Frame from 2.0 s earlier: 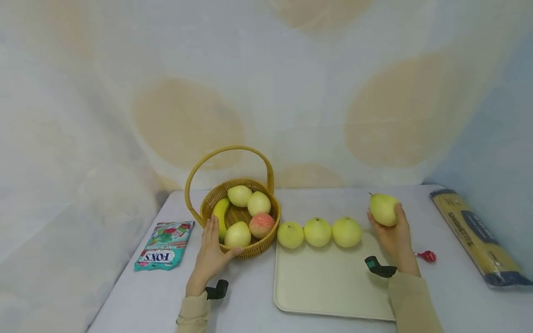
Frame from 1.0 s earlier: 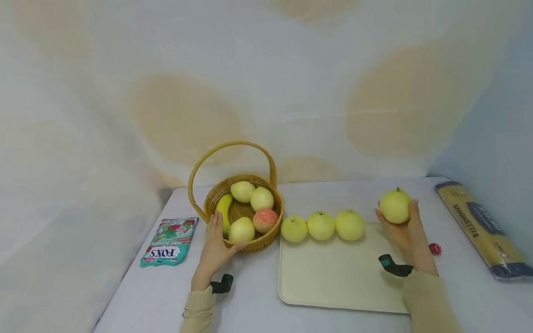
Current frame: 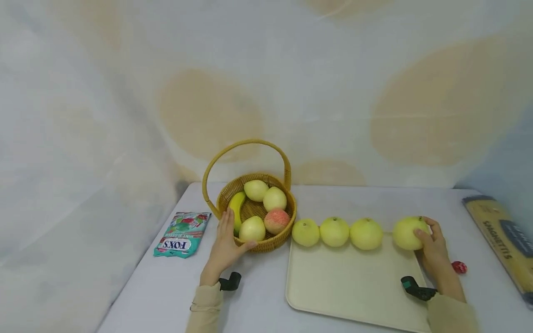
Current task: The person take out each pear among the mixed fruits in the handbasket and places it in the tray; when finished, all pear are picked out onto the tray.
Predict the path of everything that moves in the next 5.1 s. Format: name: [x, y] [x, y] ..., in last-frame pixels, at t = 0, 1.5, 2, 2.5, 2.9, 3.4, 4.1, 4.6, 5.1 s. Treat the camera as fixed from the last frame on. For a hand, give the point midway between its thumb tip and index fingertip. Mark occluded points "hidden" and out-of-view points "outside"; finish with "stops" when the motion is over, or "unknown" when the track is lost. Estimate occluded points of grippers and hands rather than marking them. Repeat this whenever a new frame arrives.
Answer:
yellow-green pear: [410, 234] [399, 239] stops
yellow-green pear: [252, 230] [252, 230] [252, 230] [252, 230] [252, 230] [252, 230] [252, 230] [246, 226] [264, 201]
right hand: [418, 224] [333, 170] [289, 186] [277, 192] [269, 195] [262, 197] [247, 211] [243, 215] [267, 191]

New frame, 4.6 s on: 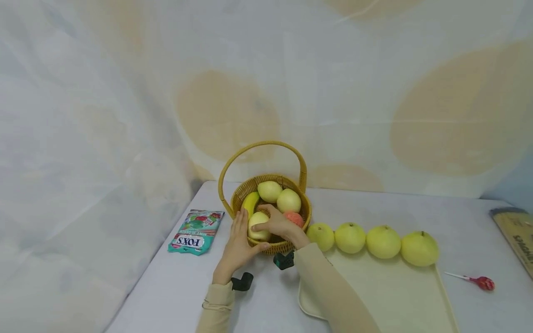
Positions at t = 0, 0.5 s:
yellow-green pear: [260, 227] [279, 203]
right hand: [257, 216] [282, 192]

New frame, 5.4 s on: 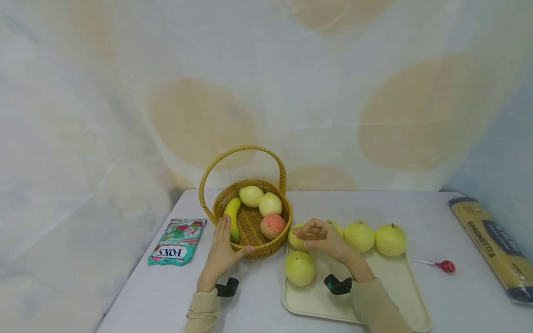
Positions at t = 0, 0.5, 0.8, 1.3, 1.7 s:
right hand: [304, 240] [287, 210] [279, 199] [275, 194] [272, 192]

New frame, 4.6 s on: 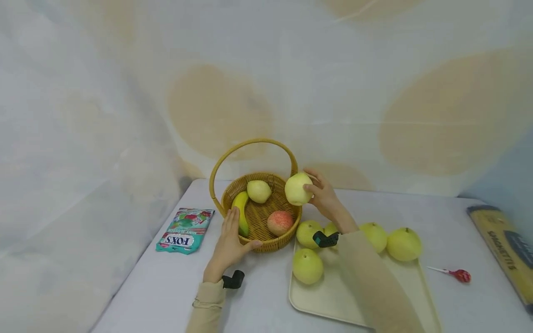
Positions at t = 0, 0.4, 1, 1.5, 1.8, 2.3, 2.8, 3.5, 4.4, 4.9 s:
yellow-green pear: [298, 189] [310, 191] [322, 198] [331, 202] [333, 205] [334, 209] [341, 216] [343, 243] [335, 263] [337, 267]
right hand: [305, 177] [316, 180] [329, 187] [337, 192] [340, 196] [341, 201] [347, 209] [346, 234] [340, 260] [351, 260]

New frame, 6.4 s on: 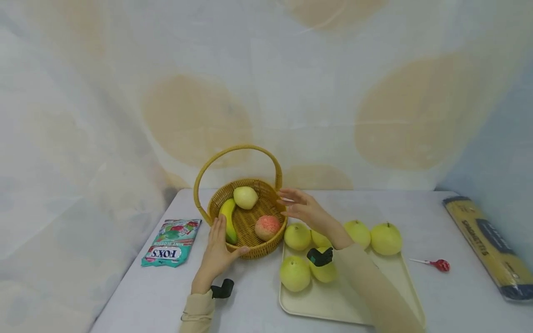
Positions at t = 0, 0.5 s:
right hand: [283, 199] [270, 193]

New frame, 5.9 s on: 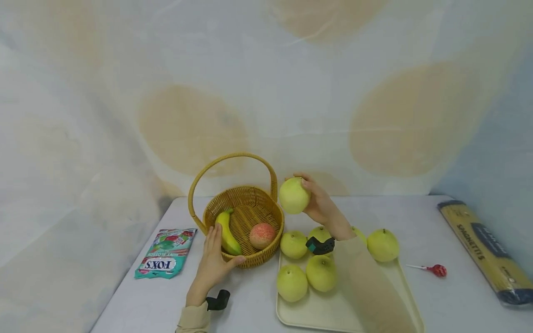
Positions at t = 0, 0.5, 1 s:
yellow-green pear: [294, 195] [328, 204] [356, 229]
right hand: [299, 179] [334, 187] [365, 211]

